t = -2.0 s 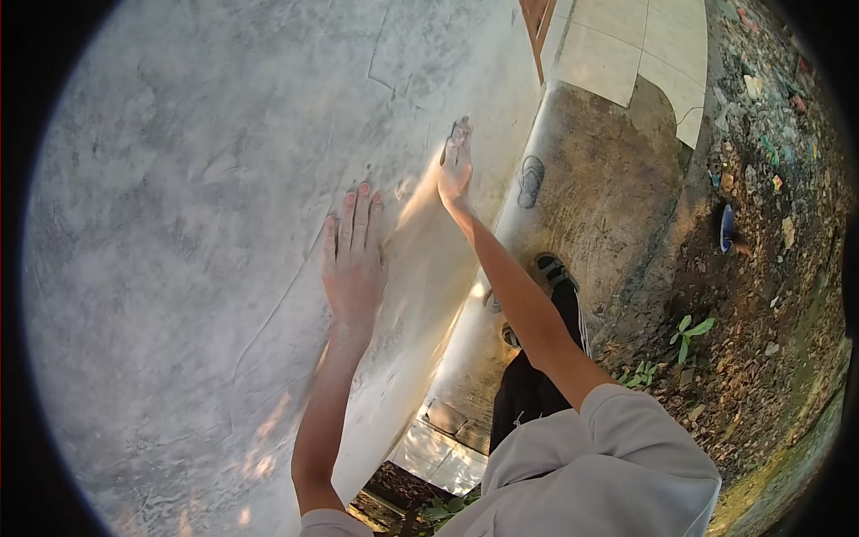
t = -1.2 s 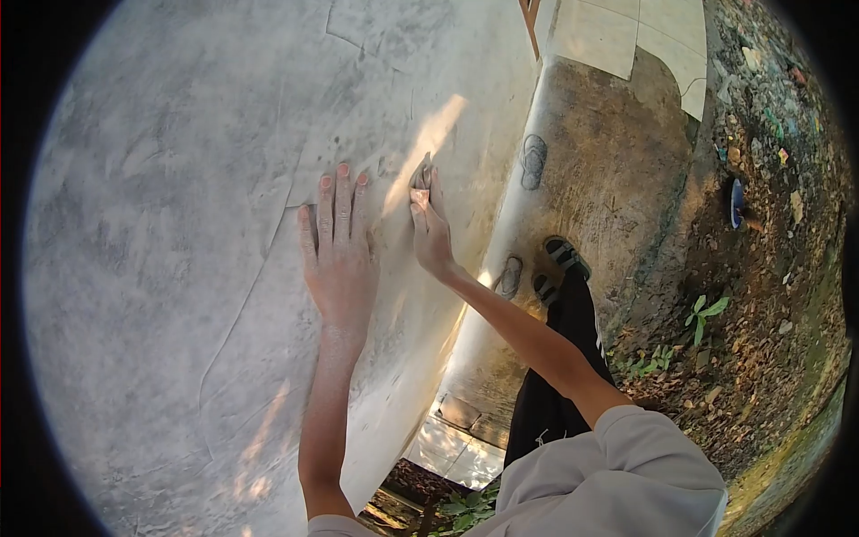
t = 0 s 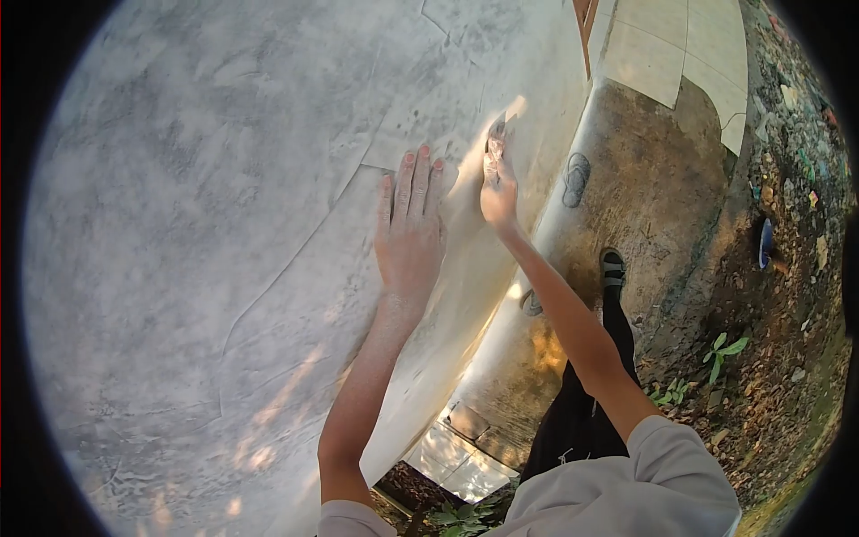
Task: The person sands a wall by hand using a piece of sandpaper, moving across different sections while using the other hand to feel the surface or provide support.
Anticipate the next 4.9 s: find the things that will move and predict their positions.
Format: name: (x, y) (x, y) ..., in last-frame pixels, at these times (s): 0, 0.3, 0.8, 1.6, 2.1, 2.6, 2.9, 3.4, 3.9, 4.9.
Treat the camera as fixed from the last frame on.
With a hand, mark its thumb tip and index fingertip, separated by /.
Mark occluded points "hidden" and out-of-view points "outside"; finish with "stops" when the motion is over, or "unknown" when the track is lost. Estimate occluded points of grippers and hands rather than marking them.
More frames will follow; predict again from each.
folded piece of sandpaper: (497, 133) (503, 129) (511, 116) (489, 140) (505, 103) (511, 91) (539, 50) (536, 61) (540, 63) (542, 41)
left hand: (434, 216)/(440, 163) (440, 216)/(443, 164) (441, 214)/(445, 162) (461, 182)/(461, 124) (475, 157)/(476, 101) unknown
right hand: (487, 158)/(489, 142) (496, 141)/(493, 132) (503, 126)/(501, 119) (483, 160)/(481, 139) (500, 112)/(504, 91) (504, 105)/(502, 85) (533, 56)/(535, 48) (533, 65)/(536, 62) (535, 64)/(539, 56) (540, 43)/(542, 34)

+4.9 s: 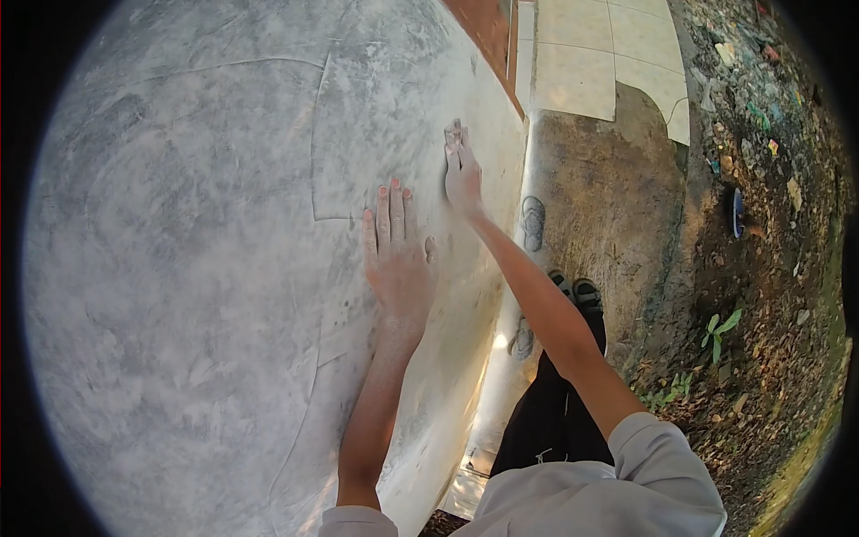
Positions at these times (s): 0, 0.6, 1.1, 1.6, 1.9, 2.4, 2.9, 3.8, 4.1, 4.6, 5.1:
folded piece of sandpaper: (455, 138) (462, 118) (454, 113) (451, 120) (469, 89) (476, 62) (479, 65) (454, 131) (480, 87) (480, 86) (471, 73)
right hand: (453, 144)/(455, 127) (458, 123)/(459, 110) (450, 119)/(451, 103) (446, 128)/(447, 112) (466, 87)/(471, 86) (472, 61)/(476, 59) (475, 62)/(474, 64) (448, 145)/(451, 123) (477, 87)/(472, 84) (478, 83)/(474, 83) (470, 69)/(469, 64)

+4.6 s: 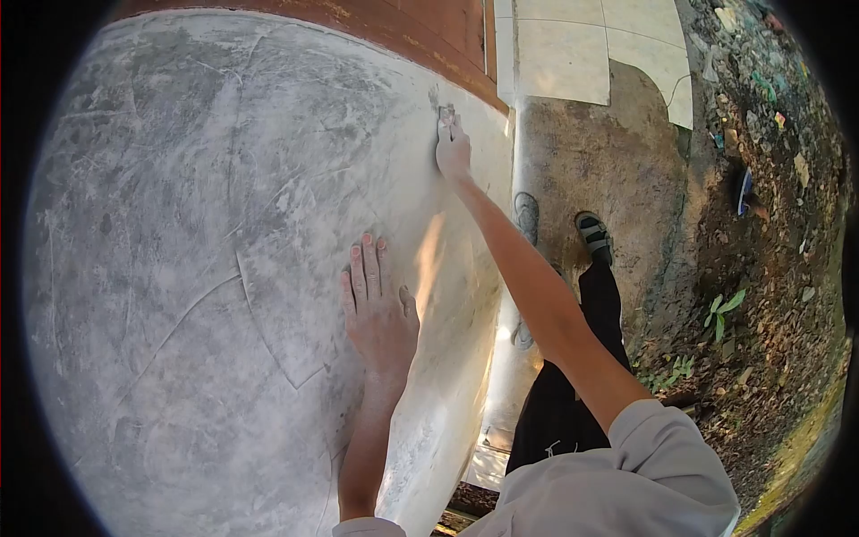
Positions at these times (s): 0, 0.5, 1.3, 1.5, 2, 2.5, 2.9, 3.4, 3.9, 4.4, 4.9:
folded piece of sandpaper: (446, 119) (431, 114) (429, 200) (426, 253) (412, 264) (416, 236) (439, 146) (448, 132) (444, 127) (428, 115) (424, 140)
right hand: (442, 120)/(440, 114) (427, 112)/(428, 100) (424, 217)/(432, 189) (424, 269)/(427, 242) (411, 283)/(408, 255) (413, 249)/(414, 225) (434, 150)/(438, 138) (439, 130)/(444, 129) (434, 124)/(440, 123) (424, 112)/(429, 102) (418, 136)/(422, 121)

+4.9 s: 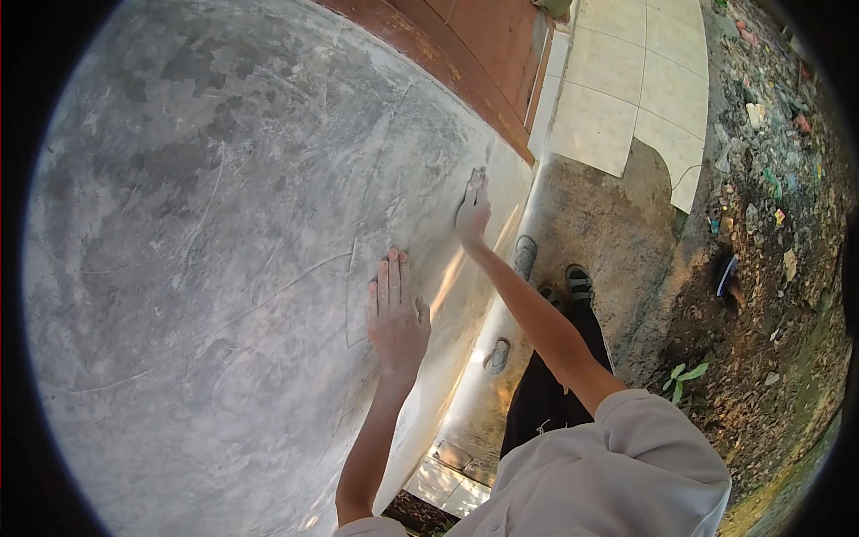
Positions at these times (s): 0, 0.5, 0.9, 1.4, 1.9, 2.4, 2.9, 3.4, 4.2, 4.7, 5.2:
folded piece of sandpaper: (475, 184) (474, 154) (450, 175) (457, 137) (459, 129) (457, 125) (464, 130) (467, 136) (476, 139) (480, 147) (487, 147)
right hand: (472, 181)/(476, 168) (472, 149)/(475, 143) (448, 172)/(459, 155) (455, 135)/(458, 127) (460, 122)/(463, 126) (453, 114)/(449, 131) (458, 119)/(452, 134) (462, 128)/(456, 140) (475, 128)/(465, 147) (485, 128)/(473, 144) (493, 127)/(473, 151)

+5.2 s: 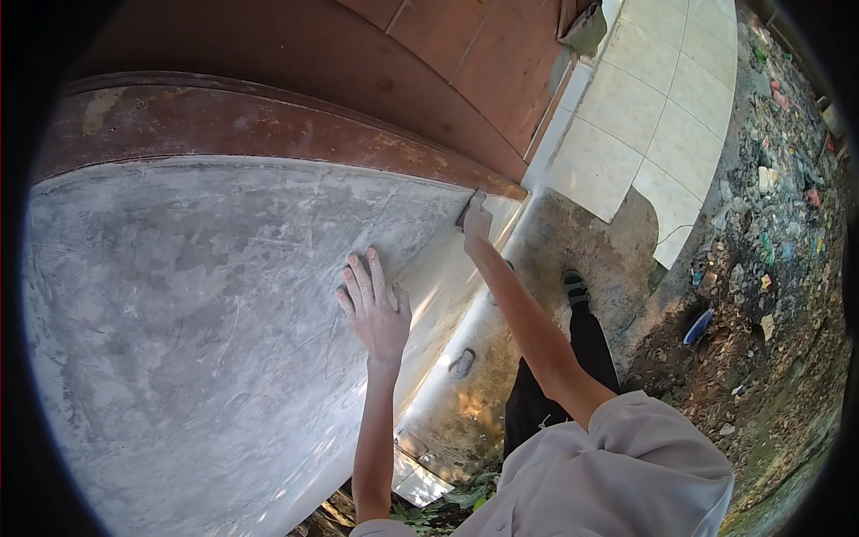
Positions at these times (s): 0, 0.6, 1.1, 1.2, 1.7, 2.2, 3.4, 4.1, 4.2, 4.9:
folded piece of sandpaper: (471, 207) (470, 210) (461, 209) (459, 206) (446, 203) (434, 209) (432, 213) (434, 196) (442, 191) (372, 244)
left hand: (393, 287)/(369, 252) (375, 290)/(343, 257) (345, 304)/(298, 278) stops
right hand: (479, 190)/(458, 207) (475, 191)/(460, 203) (464, 192)/(456, 203) (459, 194)/(451, 204) (447, 191)/(444, 202) (431, 197)/(427, 208) (432, 209)/(434, 203) (429, 190)/(439, 174) (438, 189)/(446, 175) (367, 259)/(373, 222)

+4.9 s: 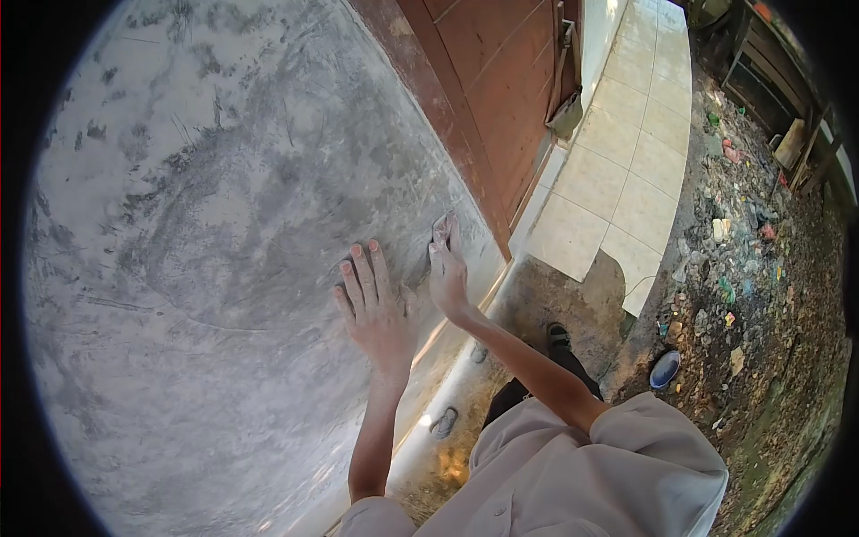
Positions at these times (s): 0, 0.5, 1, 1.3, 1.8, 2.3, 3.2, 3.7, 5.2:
folded piece of sandpaper: (443, 231) (448, 216) (434, 137) (437, 170) (426, 164) (363, 119) (229, 157) (197, 17) (311, 325)
right hand: (439, 241)/(445, 217) (440, 224)/(445, 199) (426, 171)/(428, 134) (433, 191)/(422, 158) (430, 187)/(411, 162) (376, 151)/(348, 123) (257, 168)/(221, 134) (181, 86)/(168, 46) (348, 259)/(319, 274)

